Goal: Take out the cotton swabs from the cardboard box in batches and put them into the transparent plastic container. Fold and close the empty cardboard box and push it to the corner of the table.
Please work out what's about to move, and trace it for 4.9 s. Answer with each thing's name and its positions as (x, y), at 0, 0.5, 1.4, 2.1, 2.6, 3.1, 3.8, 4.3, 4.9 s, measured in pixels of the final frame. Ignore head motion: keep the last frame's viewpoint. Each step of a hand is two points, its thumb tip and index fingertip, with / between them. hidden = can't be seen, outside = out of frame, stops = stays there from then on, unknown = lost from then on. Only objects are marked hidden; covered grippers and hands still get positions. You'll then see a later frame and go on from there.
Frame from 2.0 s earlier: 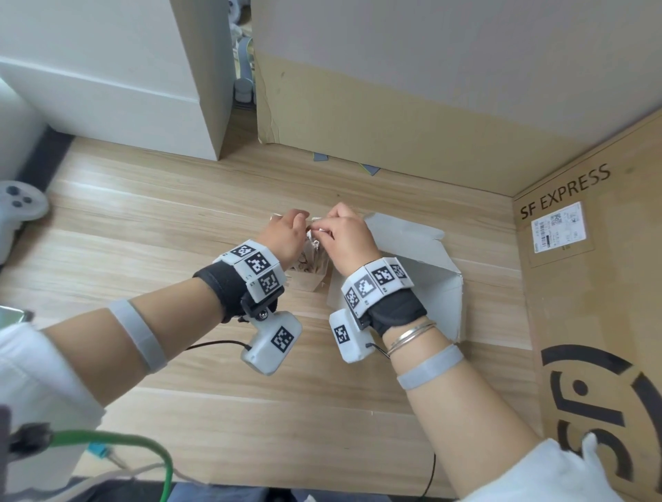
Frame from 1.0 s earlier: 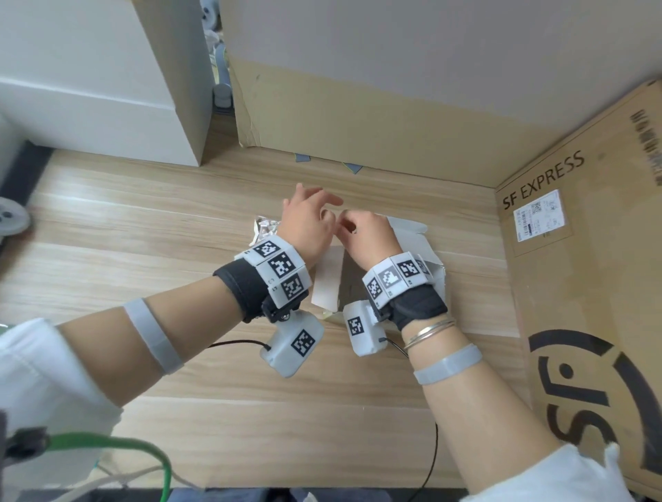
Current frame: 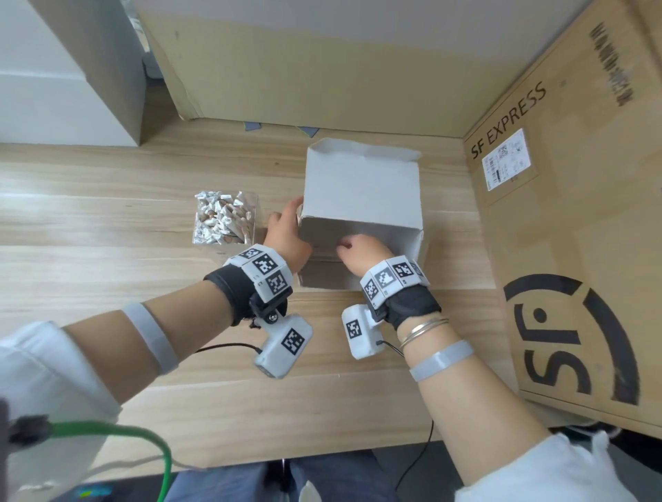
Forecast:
white cardboard box: (360, 228) (361, 231) (359, 226) (327, 223) stops
bunch of cotton swabs: hidden hidden (324, 233) (301, 164) (238, 161) (245, 207) hidden hidden hidden
left hand: (301, 244)/(300, 196) (301, 256)/(305, 208) (298, 244)/(289, 188) (252, 193)/(273, 161) (231, 193)/(235, 177) (223, 195)/(231, 183) (202, 176)/(220, 184) (199, 204)/(214, 186) (195, 178)/(201, 179)
right hand: (341, 246)/(336, 252) (336, 267)/(338, 265) (335, 244)/(324, 247) (281, 125)/(288, 152) (232, 118)/(232, 151) (231, 197)/(235, 202) (219, 204)/(228, 210) (233, 179)/(246, 197) (236, 180)/(241, 198)

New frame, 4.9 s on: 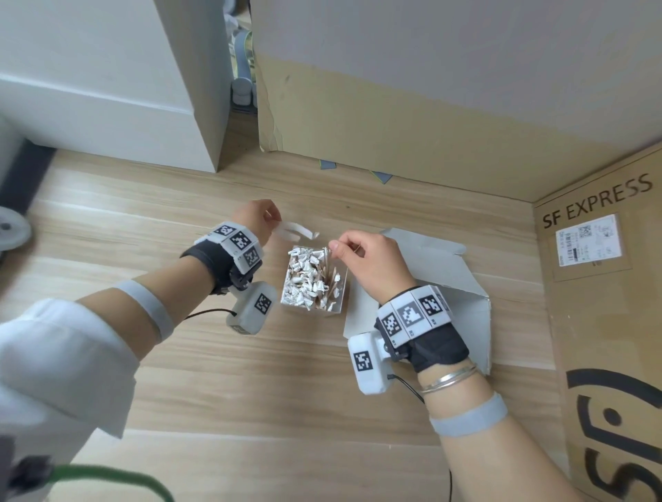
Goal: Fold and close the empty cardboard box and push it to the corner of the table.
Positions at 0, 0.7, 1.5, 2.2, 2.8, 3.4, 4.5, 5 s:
white cardboard box: (426, 300) (426, 300) (436, 317) (450, 318) (444, 306) (453, 325) (446, 320) (434, 323)
white paper strip: (298, 230) (432, 284) (479, 371) (479, 371) (479, 371) hidden hidden hidden
left hand: (273, 219)/(278, 219) (386, 265)/(393, 269) (386, 308)/(380, 258) (413, 288)/(408, 249) (396, 287)/(399, 271) (438, 313)/(423, 273) (420, 328)/(426, 290) (374, 279)/(382, 258)
right hand: (331, 241)/(332, 259) (416, 266)/(410, 278) (475, 312)/(495, 288) (486, 293)/(505, 272) (488, 281)/(485, 273) (497, 310)/(484, 310) (461, 313)/(475, 293) (384, 271)/(379, 276)

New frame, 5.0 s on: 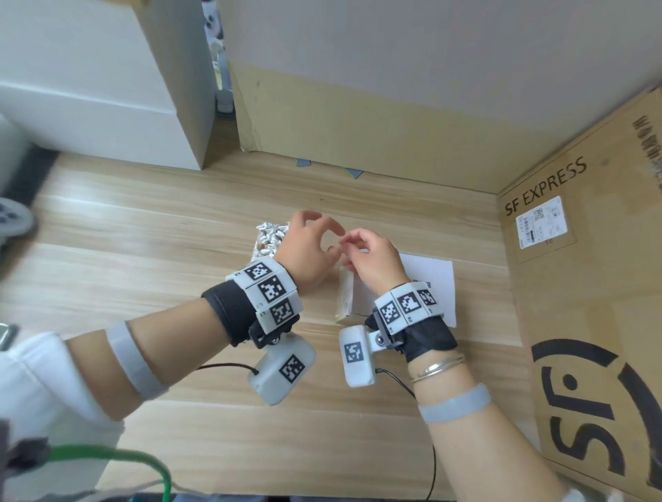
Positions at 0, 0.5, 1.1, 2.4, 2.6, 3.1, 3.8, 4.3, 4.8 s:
white cardboard box: (398, 290) (398, 290) (398, 290) (398, 290) (398, 290) (398, 290) (409, 228) (400, 179) (398, 179)
transparent plastic swab container: (269, 242) (295, 261) (313, 191) (310, 161) stops
left hand: (331, 246)/(340, 230) (289, 226)/(286, 216) (304, 156)/(300, 145) (338, 139)/(340, 121) (356, 162)/(357, 142) (376, 238)/(369, 213) (382, 202)/(369, 184) (377, 162)/(375, 162) (380, 168)/(369, 156)
right hand: (343, 242)/(336, 244) (303, 219)/(295, 235) (324, 144)/(318, 179) (362, 149)/(362, 172) (378, 164)/(371, 185) (428, 226)/(411, 237) (441, 207)/(446, 190) (431, 168)/(441, 153) (425, 169)/(430, 156)

